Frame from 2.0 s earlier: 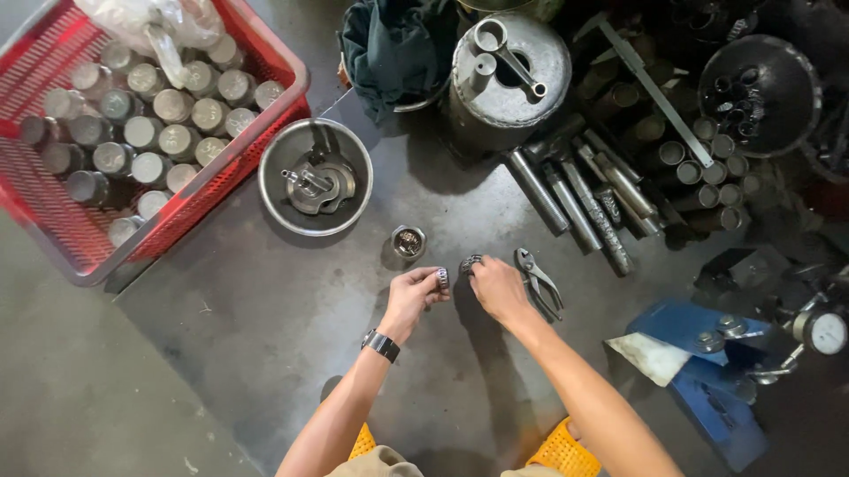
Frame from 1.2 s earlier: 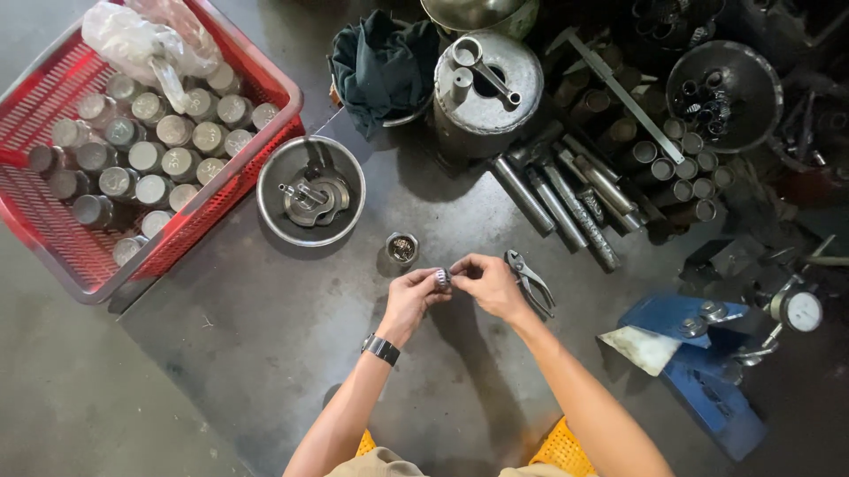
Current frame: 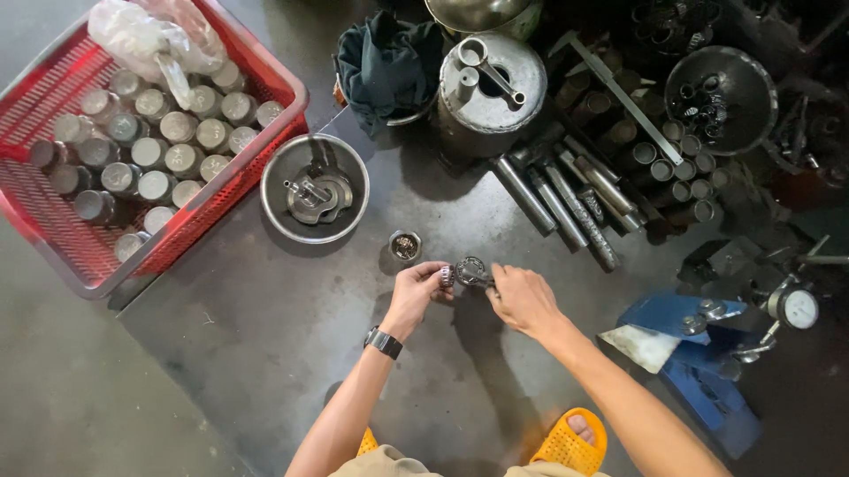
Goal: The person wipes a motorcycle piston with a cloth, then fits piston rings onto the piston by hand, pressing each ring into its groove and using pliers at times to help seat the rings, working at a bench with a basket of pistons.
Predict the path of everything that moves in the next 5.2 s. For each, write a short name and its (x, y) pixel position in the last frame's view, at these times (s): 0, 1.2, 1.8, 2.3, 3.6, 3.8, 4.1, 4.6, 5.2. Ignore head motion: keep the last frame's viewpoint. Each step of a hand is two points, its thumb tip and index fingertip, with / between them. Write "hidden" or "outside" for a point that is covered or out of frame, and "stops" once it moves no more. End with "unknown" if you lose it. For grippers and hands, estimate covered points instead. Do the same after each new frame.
needle roller bearing cage: (447, 276) (439, 271) (429, 273) (435, 272) (439, 271) (448, 274) (448, 276) (442, 273) (450, 275)
metal slip-joint pliers: (488, 280) (522, 264) (525, 277) (525, 277) (525, 277) (525, 277) (525, 277) (521, 276) (483, 279)
left hand: (442, 271)/(450, 268) (438, 267)/(442, 263) (427, 270)/(432, 267) (431, 266)/(440, 263) (435, 269)/(443, 263) (441, 270)/(449, 265) (443, 273)/(450, 270) (437, 267)/(444, 264) (449, 270)/(454, 268)
right hand: (487, 285)/(498, 283) (525, 275)/(526, 262) (469, 276)/(466, 270) (448, 265)/(446, 260) (464, 260)/(464, 256) (453, 267)/(453, 262) (459, 271)/(463, 268) (519, 278)/(520, 272) (488, 290)/(493, 263)

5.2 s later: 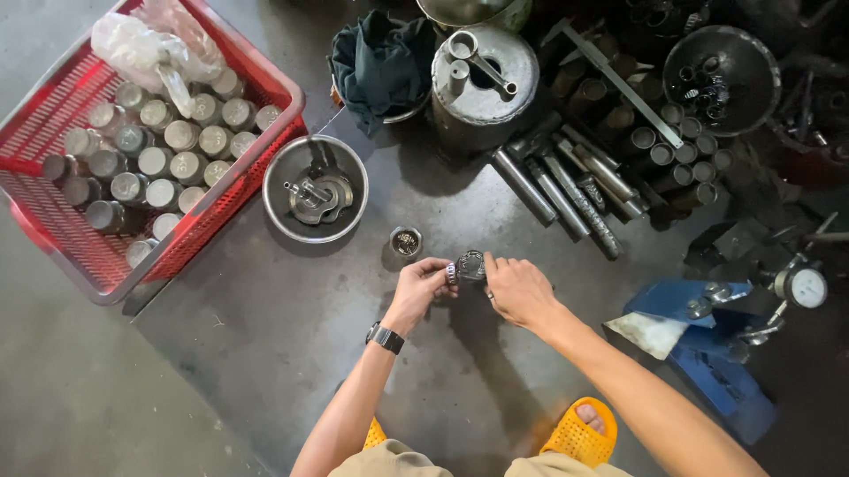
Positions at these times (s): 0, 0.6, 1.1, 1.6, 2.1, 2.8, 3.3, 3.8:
needle roller bearing cage: (451, 273) (459, 275) (437, 273) (430, 273) (436, 273) (442, 275) (446, 273) (449, 274)
metal slip-joint pliers: (483, 276) (484, 278) (525, 267) (529, 273) (529, 273) (517, 270) (510, 269) (478, 276)
left hand: (449, 267)/(455, 266) (453, 269)/(460, 268) (438, 269)/(441, 265) (430, 270)/(432, 267) (433, 270)/(438, 267) (438, 271)/(445, 269) (443, 270)/(449, 266) (447, 270)/(453, 267)
right hand: (488, 287)/(492, 260) (487, 287)/(496, 274) (533, 278)/(534, 263) (466, 267)/(468, 260) (465, 262)/(470, 258) (480, 274)/(492, 254) (504, 284)/(506, 281) (485, 288)/(493, 278)

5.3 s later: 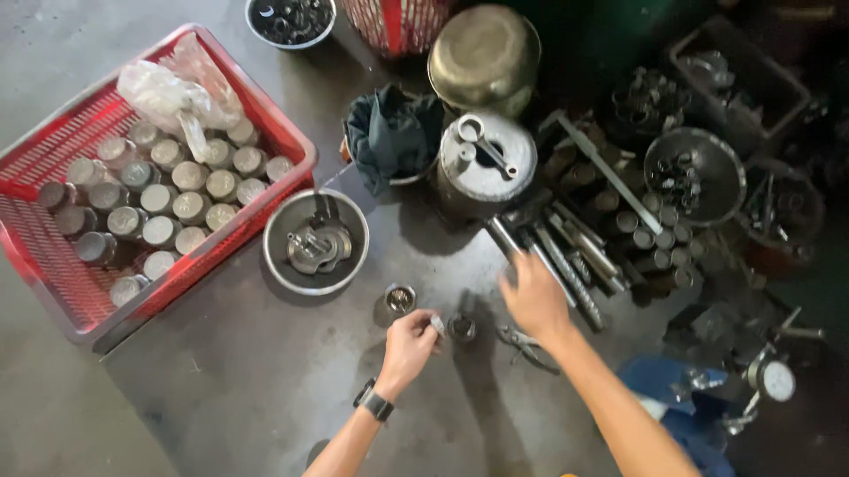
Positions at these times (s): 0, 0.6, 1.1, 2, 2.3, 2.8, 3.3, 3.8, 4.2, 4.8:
needle roller bearing cage: (436, 325) (423, 307) (440, 294) (461, 295) (461, 302) (461, 308) (454, 294) (454, 313) (454, 316) (470, 306)
short steel crank pin: (464, 156) (466, 230) (469, 294) (467, 297) (461, 302) (459, 308) (452, 294) (463, 314) (462, 316) (474, 307)
steel connecting rod: (488, 148) (488, 148) (488, 148) (488, 148) (488, 148) (455, 170) (422, 324) (434, 341) (438, 345) (452, 336)
left hand: (434, 323)/(443, 318) (417, 306)/(425, 311) (433, 305)/(440, 293) (460, 305)/(459, 268) (472, 173)/(481, 135) (443, 181)/(442, 137) (415, 299)/(429, 268) (429, 318)/(440, 287) (437, 322)/(444, 294) (448, 300)/(452, 280)
right hand: (503, 281)/(514, 258) (460, 242)/(462, 217) (468, 314)/(474, 286) (473, 312)/(469, 290) (473, 314)/(466, 301) (477, 316)/(466, 312) (467, 313)/(468, 288) (465, 332)/(468, 304) (461, 337)/(462, 310) (462, 323)/(465, 287)

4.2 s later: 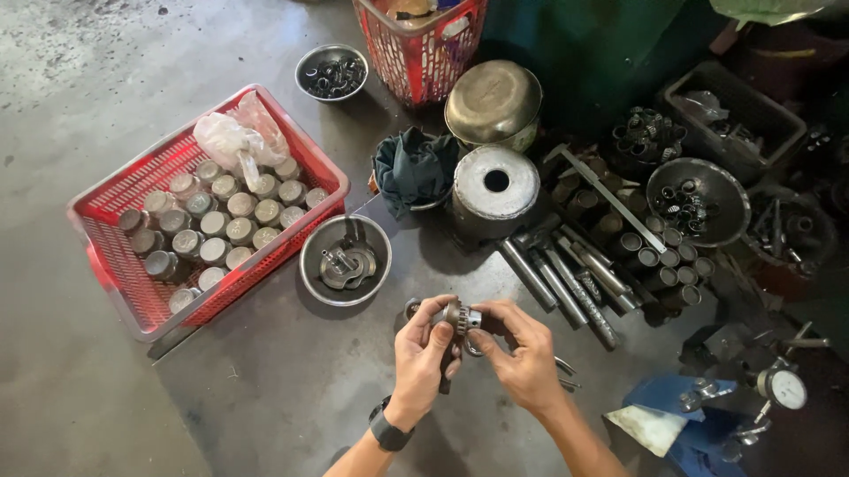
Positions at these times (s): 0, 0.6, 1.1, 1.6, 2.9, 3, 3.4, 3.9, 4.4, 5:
needle roller bearing cage: (463, 318) (480, 312) hidden hidden hidden hidden hidden hidden hidden hidden
short steel crank pin: (471, 318) (484, 314) (488, 178) (482, 174) stops
steel connecting rod: (448, 344) (462, 340) (499, 195) (492, 196) stops
small jar of rollers: (413, 310) (413, 310) (413, 310) (413, 310) (464, 328) (462, 329) (464, 332) (464, 330) (464, 332) (469, 339)
round jar lid: (474, 344) (474, 344) (474, 344) (474, 344) (479, 326) (477, 327) (479, 331) (488, 328) (477, 330) (481, 335)
left hand: (448, 322)/(455, 300) (459, 307)/(464, 291) (438, 284)/(435, 267) (412, 326)/(399, 306) (461, 350)/(457, 307) (459, 350)/(456, 308) (457, 356)/(456, 312) (459, 354)/(455, 310) (462, 357)/(456, 309) (466, 360)/(464, 317)
right hand: (469, 336)/(470, 311) (471, 326)/(475, 294) (479, 192)/(488, 166) (487, 251)/(498, 232) (481, 350)/(480, 310) (481, 349)/(479, 311) (482, 354)/(481, 315) (485, 347)/(490, 308) (475, 350)/(482, 312) (475, 347)/(494, 328)

